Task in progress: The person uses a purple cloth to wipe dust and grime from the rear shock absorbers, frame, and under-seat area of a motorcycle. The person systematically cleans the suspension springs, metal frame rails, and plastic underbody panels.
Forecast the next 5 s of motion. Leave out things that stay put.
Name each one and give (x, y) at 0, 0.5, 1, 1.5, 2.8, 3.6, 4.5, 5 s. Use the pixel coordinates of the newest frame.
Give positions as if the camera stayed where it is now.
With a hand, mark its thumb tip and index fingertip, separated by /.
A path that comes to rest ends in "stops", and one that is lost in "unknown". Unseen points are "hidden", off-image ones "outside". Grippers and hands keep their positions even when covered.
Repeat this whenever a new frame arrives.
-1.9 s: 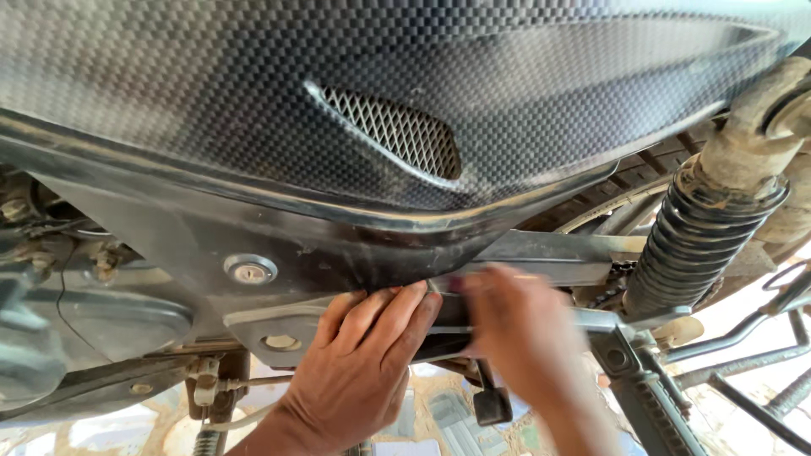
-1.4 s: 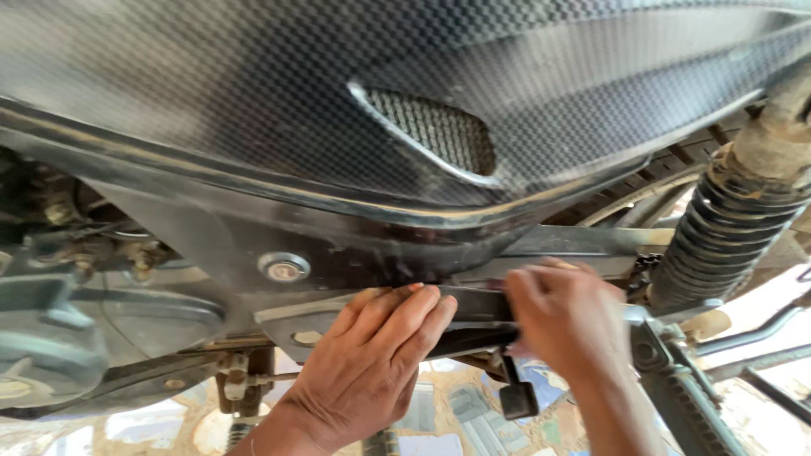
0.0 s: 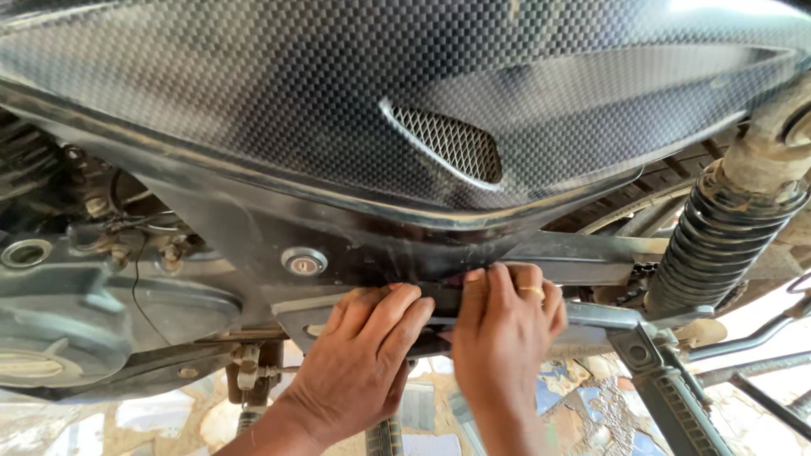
purple cloth: (455, 285) (438, 302) (427, 290) (372, 311) (248, 306) (374, 277) (387, 291) (339, 257)
left hand: (406, 354)/(426, 299) (409, 362)/(413, 295) (390, 353)/(409, 293) (343, 352)/(356, 314) (255, 301)/(232, 297) (362, 302)/(352, 297) (336, 342)/(364, 286) (293, 276)/(277, 225)
right hand: (483, 283)/(483, 288) (420, 342)/(426, 293) (407, 321)/(422, 310) (369, 353)/(392, 328) (427, 342)/(432, 333) (411, 342)/(412, 345) (367, 325)/(402, 276) (325, 295)/(349, 257)

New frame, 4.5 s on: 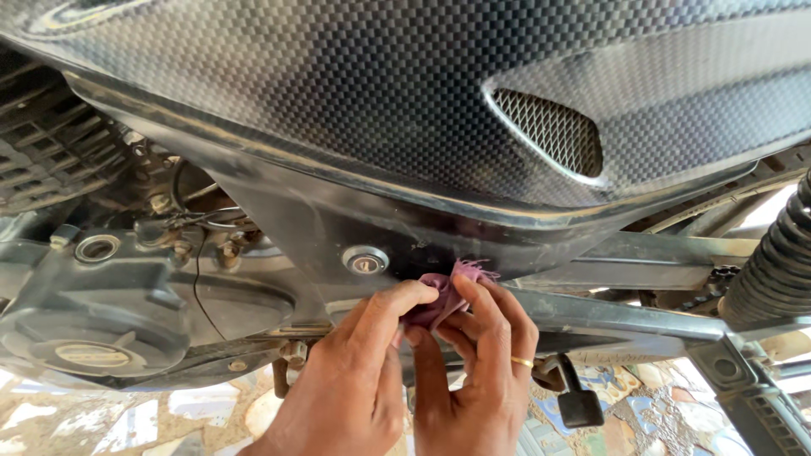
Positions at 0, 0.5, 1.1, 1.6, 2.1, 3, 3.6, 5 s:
purple cloth: (444, 295) (397, 256) (409, 269) (425, 240) (405, 229) (725, 212) (724, 206) (540, 246)
left hand: (389, 346)/(421, 289) (346, 274)/(336, 220) (288, 254)/(239, 232) (366, 223)/(303, 178) (381, 238)/(303, 190) (378, 241)/(300, 180) (373, 241)/(297, 181) (373, 242)/(298, 192)
right hand: (419, 330)/(461, 280) (379, 296)/(410, 257) (411, 287)/(444, 262) (402, 268)/(448, 264) (411, 253)/(450, 245) (707, 213)/(750, 222) (745, 193)/(801, 171) (556, 258)/(564, 227)

